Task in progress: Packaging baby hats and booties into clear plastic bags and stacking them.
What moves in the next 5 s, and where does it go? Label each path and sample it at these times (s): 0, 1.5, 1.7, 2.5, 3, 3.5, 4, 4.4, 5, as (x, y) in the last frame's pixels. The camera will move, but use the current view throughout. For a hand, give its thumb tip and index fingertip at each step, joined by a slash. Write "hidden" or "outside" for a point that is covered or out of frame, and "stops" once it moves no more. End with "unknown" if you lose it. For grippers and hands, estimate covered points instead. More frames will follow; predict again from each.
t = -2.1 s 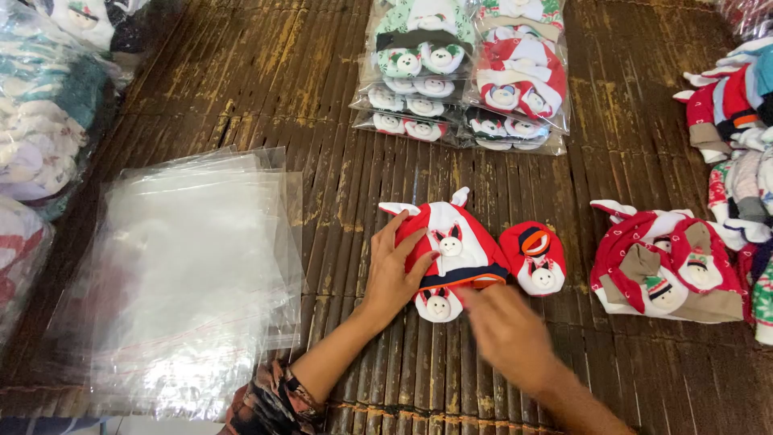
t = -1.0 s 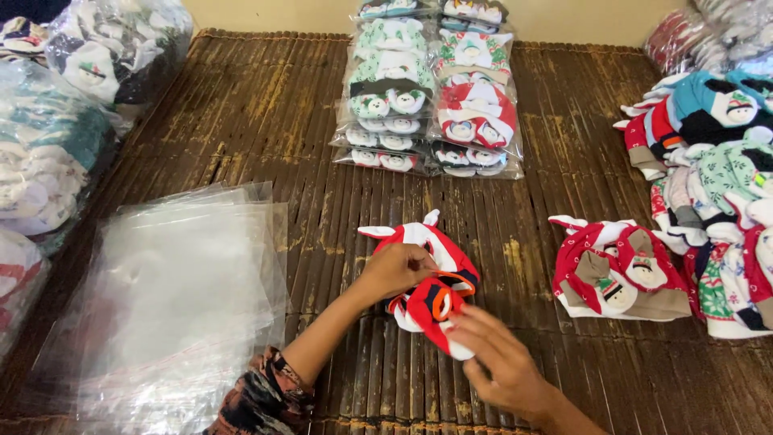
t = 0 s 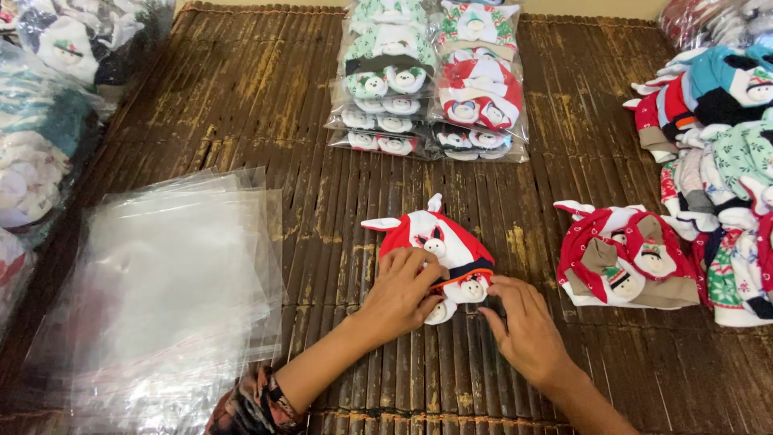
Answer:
clear plastic bag: hidden hidden hidden hidden hidden (183, 297) (216, 280) (344, 227) (368, 209)
left hand: (437, 297)/(443, 275) (416, 287)/(428, 278) (411, 308)/(424, 300) (407, 317)/(410, 312) (348, 286)/(358, 277) (220, 273)/(218, 264) (269, 237)/(259, 237) (396, 240)/(385, 233) (381, 266)/(385, 257)
right hand: (485, 313)/(491, 290) (521, 292)/(502, 274) (497, 292)/(483, 277) (477, 299)/(450, 279) (518, 281)/(494, 268) (520, 280)/(498, 271) (490, 283)/(468, 271) (416, 266)/(410, 268) (474, 248)/(488, 244)

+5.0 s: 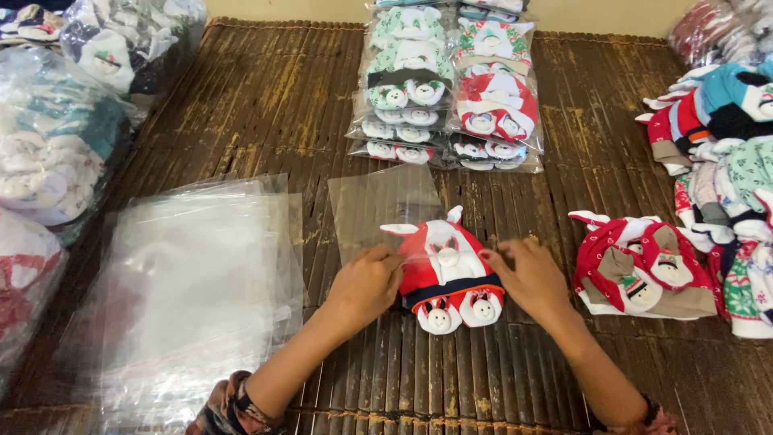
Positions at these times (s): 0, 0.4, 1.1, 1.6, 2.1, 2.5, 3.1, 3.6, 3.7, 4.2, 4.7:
red and white baby hat with navy brim: (448, 260) (445, 268) (487, 321) (466, 332) (467, 301) (457, 282) (454, 293) (440, 276) (436, 276) stops
red and white animal-face bootie: (438, 318) (428, 325) (477, 385) (457, 388) (447, 358) (442, 349) (440, 366) (437, 348) (432, 346) (422, 331) (424, 336)
red and white animal-face bootie: (481, 308) (473, 323) (522, 377) (505, 376) (491, 349) (481, 336) (483, 354) (467, 322) (462, 323) (456, 321) hidden
clear plastic bag: (386, 215) (389, 219) (404, 234) (395, 229) (410, 239) (407, 240) (414, 249) stops
left hand: (398, 272)/(401, 263) (402, 259)/(410, 252) (427, 260)/(435, 247) (436, 257)/(435, 241) (441, 286)/(449, 261) (448, 301)/(455, 269) (454, 321)/(470, 291) (459, 333)/(459, 280) (438, 350)/(437, 271) (403, 309)/(411, 288) (419, 317)/(436, 285)
right hand: (489, 256)/(502, 253) (475, 274)/(480, 269) (524, 321)/(531, 309) (490, 319)/(495, 309) (489, 287)/(490, 279) (487, 319)/(493, 255) (502, 368)/(501, 281) (485, 342)/(480, 271) (478, 357)/(476, 279) (474, 314)/(472, 280) (426, 353)/(429, 300)

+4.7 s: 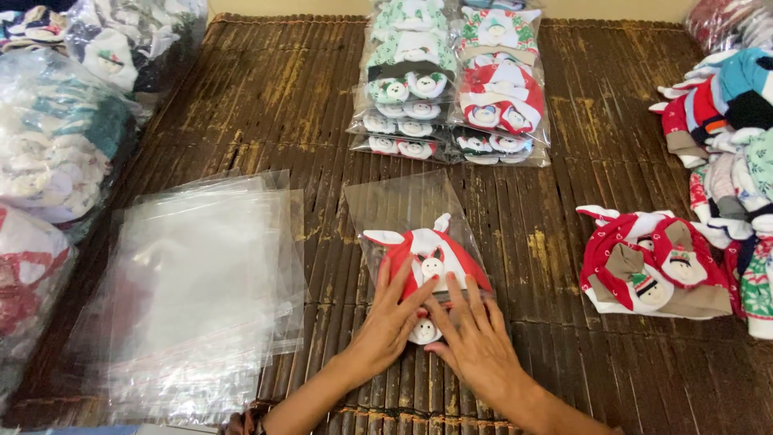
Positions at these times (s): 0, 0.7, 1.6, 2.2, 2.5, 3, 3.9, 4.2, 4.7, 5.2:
red and white baby hat with navy brim: (432, 265) (410, 227) (400, 209) (410, 223) (412, 221) (417, 220) (420, 220) (514, 147) (515, 61) (499, 54)
red and white animal-face bootie: (424, 330) hidden (391, 252) (391, 268) (395, 265) (396, 258) (400, 262) (487, 194) (497, 91) (480, 82)
red and white animal-face bootie: hidden hidden (422, 242) (428, 262) (429, 259) (431, 257) (433, 262) (524, 199) (527, 99) (513, 87)
clear plastic bag: (417, 245) (412, 237) (409, 239) (421, 259) (421, 259) (418, 236) (420, 230) (510, 157) (513, 74) (499, 65)
left hand: (419, 310)/(437, 279) (421, 312)/(439, 285) (368, 267)/(370, 278) (370, 286)/(370, 290) (373, 283)/(369, 284) (359, 271)/(366, 270) (378, 250)/(368, 235) (459, 186)/(451, 165) (488, 121)/(489, 101) (475, 128)/(489, 90)
right hand: (427, 347)/(430, 294) (398, 299)/(400, 245) (472, 236)/(471, 246) (484, 258)/(484, 267) (481, 257)/(479, 262) (487, 264)/(479, 267) (469, 240)/(471, 214) (551, 190)/(571, 154) (546, 99)/(560, 74) (539, 82)/(565, 51)

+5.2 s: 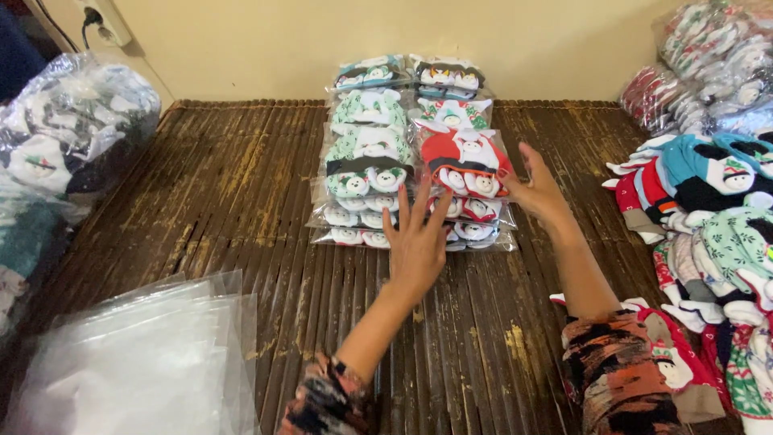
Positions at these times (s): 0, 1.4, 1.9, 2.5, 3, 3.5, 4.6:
red snowman baby hat with tan brim: (670, 362) (639, 356) (640, 344) (447, 406) (437, 403) (434, 392) (433, 386)
red and tan snowman bootie: hidden hidden hidden outside outside outside (505, 393)
red and tan snowman bootie: (668, 362) hidden hidden (478, 417) (482, 390) (542, 389) (537, 401)
left hand: (440, 225)/(452, 192) (463, 426)/(475, 386) outside/(474, 416) (414, 397)/(413, 342) (383, 392)/(401, 337) (384, 367)/(372, 325) (408, 423)/(411, 409)
right hand: (501, 174)/(523, 143) (604, 426)/(595, 367) (685, 360)/(677, 352) (473, 431)/(461, 400) (497, 384)/(496, 368) (495, 396)/(490, 378) (522, 387)/(517, 369)

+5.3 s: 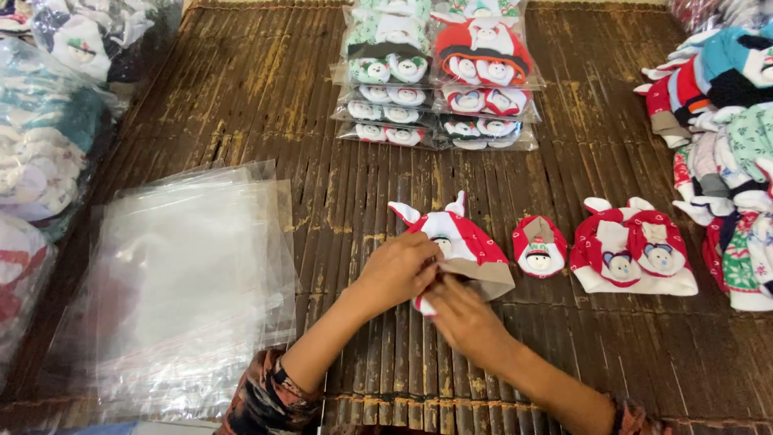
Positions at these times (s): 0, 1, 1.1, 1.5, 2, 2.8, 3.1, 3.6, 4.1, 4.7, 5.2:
red and tan snowman bootie: (429, 300) (432, 299) (432, 298) (432, 299) (442, 310) stops
red and tan snowman bootie: (539, 247) (539, 247) (539, 247) (539, 247) (539, 247) (538, 254) (474, 295) (477, 301) (491, 298) stops
left hand: (429, 264)/(433, 259) (418, 295)/(427, 280) (419, 295)/(426, 281) (417, 294)/(426, 277) (417, 301)/(426, 277) (457, 269)/(463, 268) (458, 264)/(462, 262) (460, 288)/(480, 266) (466, 295)/(483, 268) (453, 294)/(470, 272) (451, 299)/(479, 276)
right hand: (434, 314)/(425, 293) (447, 319)/(443, 308) (446, 320)/(443, 310) (445, 332)/(443, 320) (495, 298)/(494, 286) (544, 286)/(547, 248) (475, 331)/(468, 313) (479, 331)/(480, 295) (520, 301)/(515, 291) (486, 312)/(497, 298) (500, 302)/(495, 286)

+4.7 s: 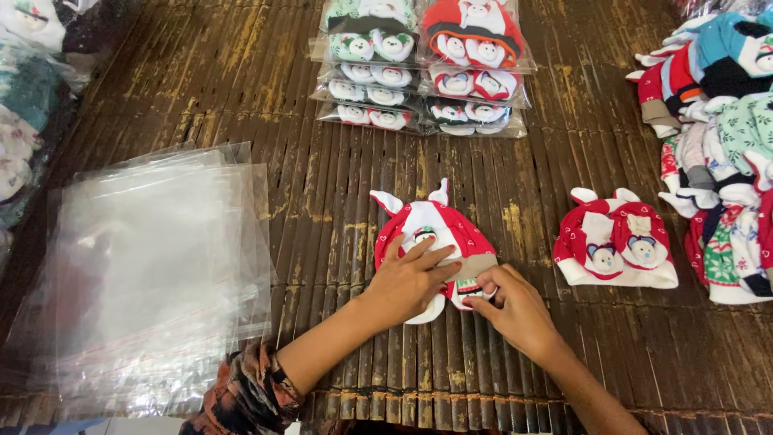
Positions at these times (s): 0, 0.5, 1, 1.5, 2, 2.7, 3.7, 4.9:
red snowman baby hat with tan brim: (435, 242) (434, 243) (437, 242) (433, 241) (425, 242) (430, 247) (430, 247) (526, 294)
red and tan snowman bootie: (426, 312) (426, 312) (422, 304) (415, 307) (422, 303) (422, 303) (422, 303) (538, 363)
red and tan snowman bootie: (469, 292) (469, 293) (474, 287) (474, 287) (474, 287) (474, 287) (474, 287) (576, 359)
clear plastic bag: hidden hidden hidden hidden (162, 272) (162, 278) (361, 220) (374, 223)
left hand: (435, 287)/(453, 264) (433, 292)/(461, 268) (400, 295)/(405, 277) (395, 293)/(404, 279) (388, 296)/(400, 288) (198, 277)/(196, 275) (398, 275)/(397, 258) (410, 248)/(414, 258)
right hand: (468, 304)/(480, 290) (482, 294)/(478, 278) (430, 300)/(431, 288) (426, 309)/(425, 303) (479, 265)/(471, 254) (504, 259)/(501, 248) (435, 234)/(437, 245) (549, 322)/(563, 266)

